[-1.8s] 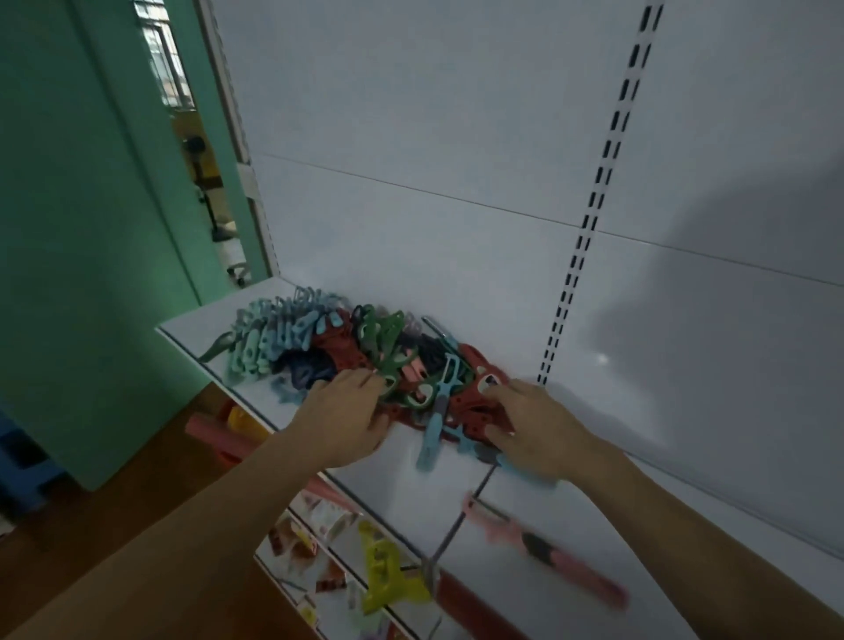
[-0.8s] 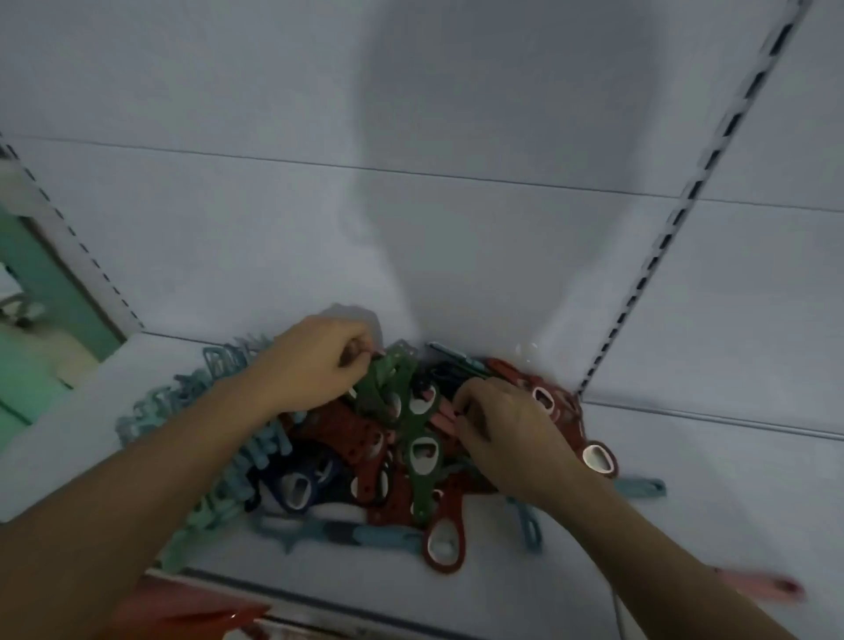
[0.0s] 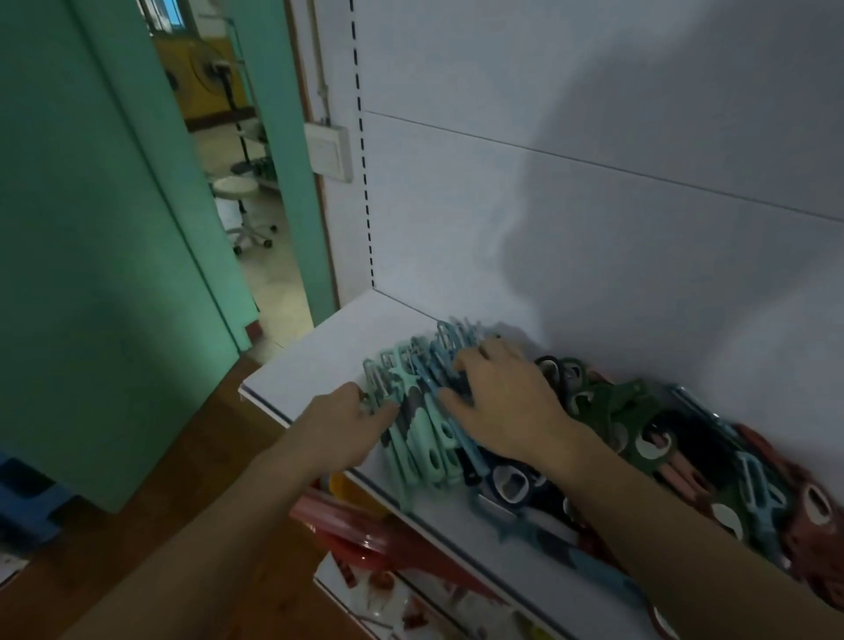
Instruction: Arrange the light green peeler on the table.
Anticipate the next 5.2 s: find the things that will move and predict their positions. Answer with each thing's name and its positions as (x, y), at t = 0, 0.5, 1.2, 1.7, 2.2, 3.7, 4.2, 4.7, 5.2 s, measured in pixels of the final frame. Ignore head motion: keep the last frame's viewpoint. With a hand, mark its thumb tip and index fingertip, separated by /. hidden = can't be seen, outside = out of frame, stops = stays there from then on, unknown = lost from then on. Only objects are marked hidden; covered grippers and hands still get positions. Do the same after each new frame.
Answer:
bunch of light green peelers: (411, 420) (427, 393) (429, 388) (387, 382) (383, 377) outside outside outside hidden
left hand: (400, 399)/(371, 412) (457, 410)/(407, 386) (455, 408)/(424, 400) (413, 399)/(398, 378) (403, 396)/(397, 374) outside outside outside unknown
right hand: (439, 386)/(460, 365) (467, 391)/(468, 360) (497, 382)/(520, 370) (471, 389)/(493, 351) (436, 384)/(441, 394) outside outside outside unknown

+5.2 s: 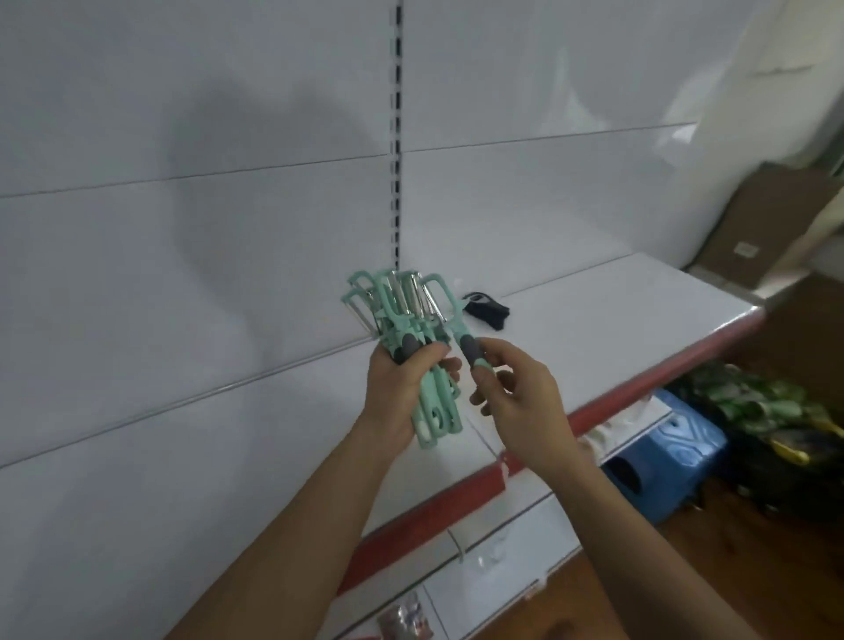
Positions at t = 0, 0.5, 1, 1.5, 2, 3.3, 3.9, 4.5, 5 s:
bunch of light green peelers: (410, 350) (577, 307) (596, 285) (647, 266) (646, 265) (646, 256) (643, 257) stops
light green peeler: (471, 348) (647, 299) (641, 279) (661, 264) (672, 255) stops
left hand: (446, 352)/(443, 348) (608, 307)/(598, 309) (616, 278)/(608, 279) (666, 262)/(655, 264) (670, 257)/(647, 263) (666, 252)/(652, 255) (660, 255)/(655, 257) (661, 256)/(648, 260) (652, 249)/(650, 255)
right hand: (480, 369)/(470, 346) (652, 315)/(653, 292) (653, 287)/(645, 274) (668, 269)/(661, 259) (675, 259)/(672, 256) (666, 267)/(665, 262) (657, 274)/(654, 270) (675, 270)/(668, 266) (662, 261)/(670, 251)

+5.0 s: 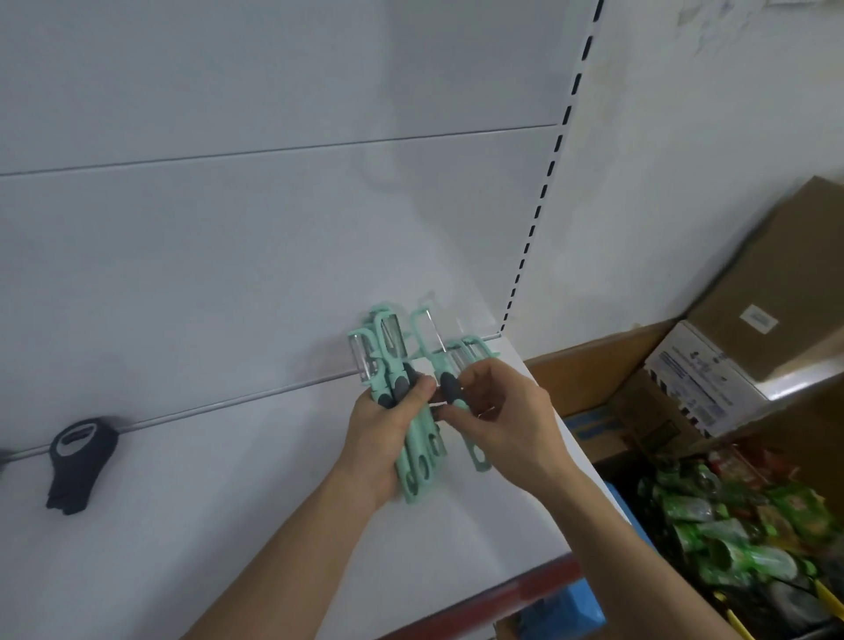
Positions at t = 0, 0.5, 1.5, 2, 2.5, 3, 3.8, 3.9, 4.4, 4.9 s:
bunch of light green peelers: (398, 399) (382, 409) (391, 408) (390, 406) (389, 407) (386, 404) (363, 408) (361, 409) (368, 413) (360, 427)
light green peeler: (450, 387) (479, 380) (458, 396) (455, 398) (455, 398) (462, 391) stops
left hand: (432, 378)/(435, 384) (410, 406)/(409, 400) (415, 397)/(414, 392) (422, 396)/(416, 396) (423, 395)/(413, 394) (422, 393)/(420, 388) (390, 406)/(392, 388) (388, 405)/(388, 388) (395, 409)/(395, 393) (393, 403)/(406, 397)
right hand: (440, 407)/(461, 389) (491, 382)/(484, 375) (464, 408)/(464, 395) (462, 408)/(463, 402) (461, 409)/(461, 404) (406, 420)/(429, 417) (448, 411)/(451, 399) (444, 408)/(449, 399) (441, 405)/(449, 400) (408, 433)/(419, 420)

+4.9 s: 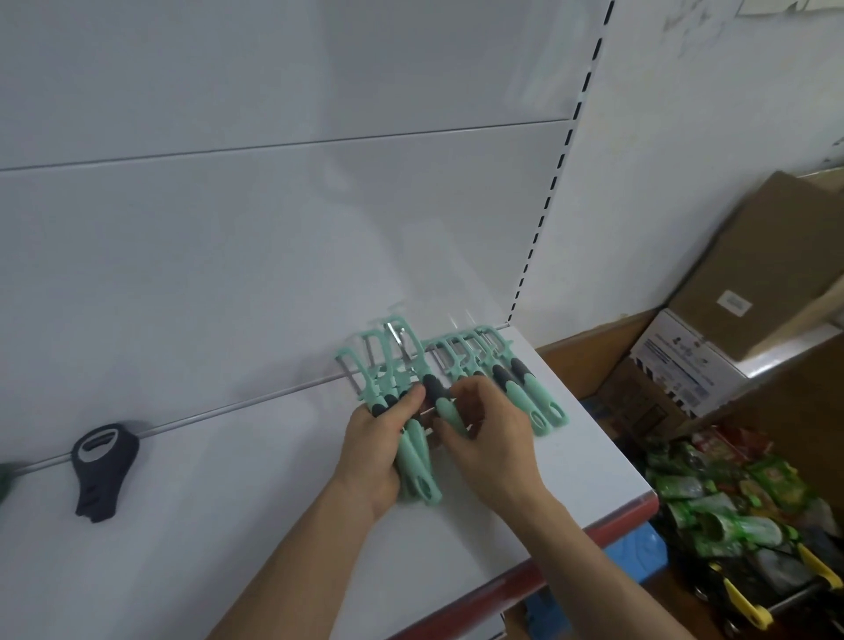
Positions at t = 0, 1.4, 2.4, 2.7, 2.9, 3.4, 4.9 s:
bunch of light green peelers: (392, 414) (379, 408) (368, 408) (365, 408) (363, 408) (363, 407) hidden
light green peeler: hidden hidden (427, 392) (455, 379) (451, 381) (431, 395) (432, 396)
left hand: (424, 389)/(434, 383) (396, 395)/(409, 389) (398, 388)/(411, 390) (384, 402)/(393, 388) (380, 403)/(391, 388) (381, 402)/(392, 387) (363, 384)/(374, 382)
right hand: (439, 418)/(451, 403) (454, 408)/(458, 398) (433, 418)/(439, 399) (456, 388)/(463, 378) (454, 396)/(453, 381) (447, 415)/(444, 403) (431, 420)/(429, 400)

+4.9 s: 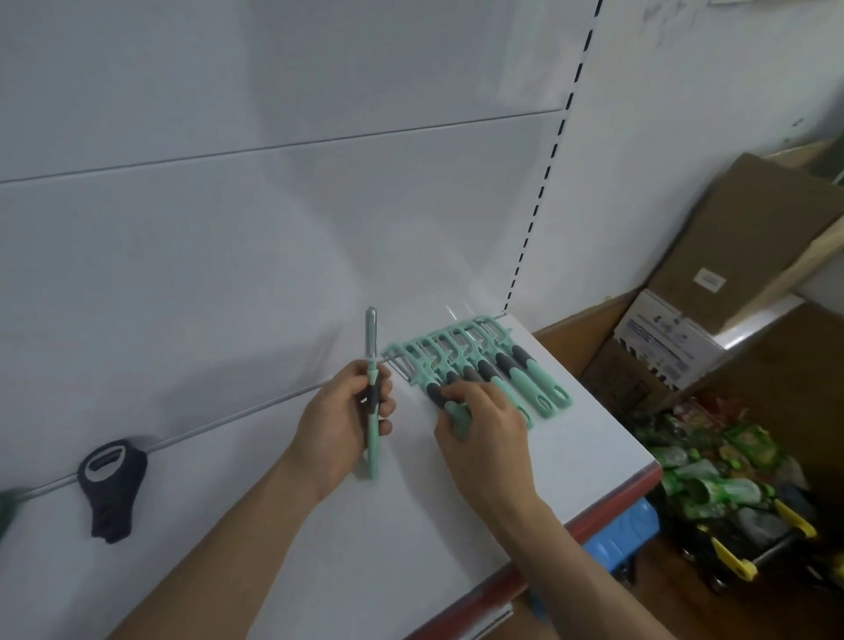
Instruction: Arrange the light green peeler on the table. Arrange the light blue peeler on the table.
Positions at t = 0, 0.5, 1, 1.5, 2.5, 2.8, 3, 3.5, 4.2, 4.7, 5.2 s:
light green peeler: (373, 395) (372, 393) (390, 393) (411, 399) (407, 404) (405, 404) (407, 407) (407, 407) hidden hidden hidden
left hand: (375, 381)/(387, 378) (364, 382)/(374, 379) (379, 385)/(389, 375) (355, 394)/(366, 382) (367, 411)/(369, 392) (366, 421)/(365, 400) (338, 431)/(329, 397) outside unknown
right hand: (444, 411)/(441, 391) (433, 409)/(428, 406) (402, 407)/(408, 406) (415, 417)/(422, 409) (425, 434)/(430, 428) (419, 423)/(429, 420) (415, 417)/(426, 393) (11, 620)/(25, 517) unknown

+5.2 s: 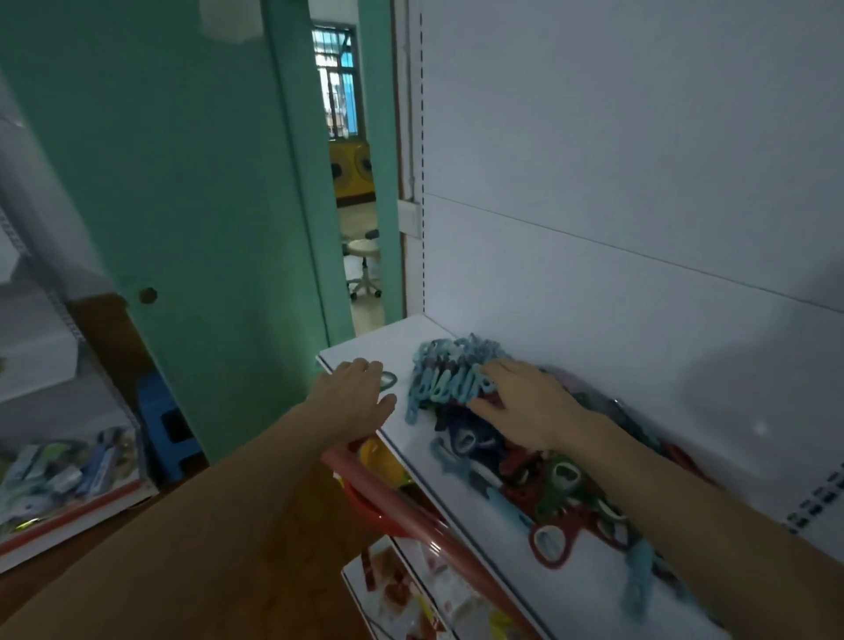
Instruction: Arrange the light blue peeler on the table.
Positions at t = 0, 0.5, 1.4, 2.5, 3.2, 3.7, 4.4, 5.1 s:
bunch of light blue peelers: (451, 371) (459, 367) (445, 343) (477, 312) outside outside outside hidden
left hand: (393, 393)/(375, 379) (461, 372)/(438, 346) (434, 348)/(432, 341) (482, 307)/(498, 304) outside outside outside unknown
right hand: (470, 399)/(482, 377) (449, 367)/(487, 351) (466, 356)/(483, 355) (478, 326)/(489, 302) outside outside outside unknown

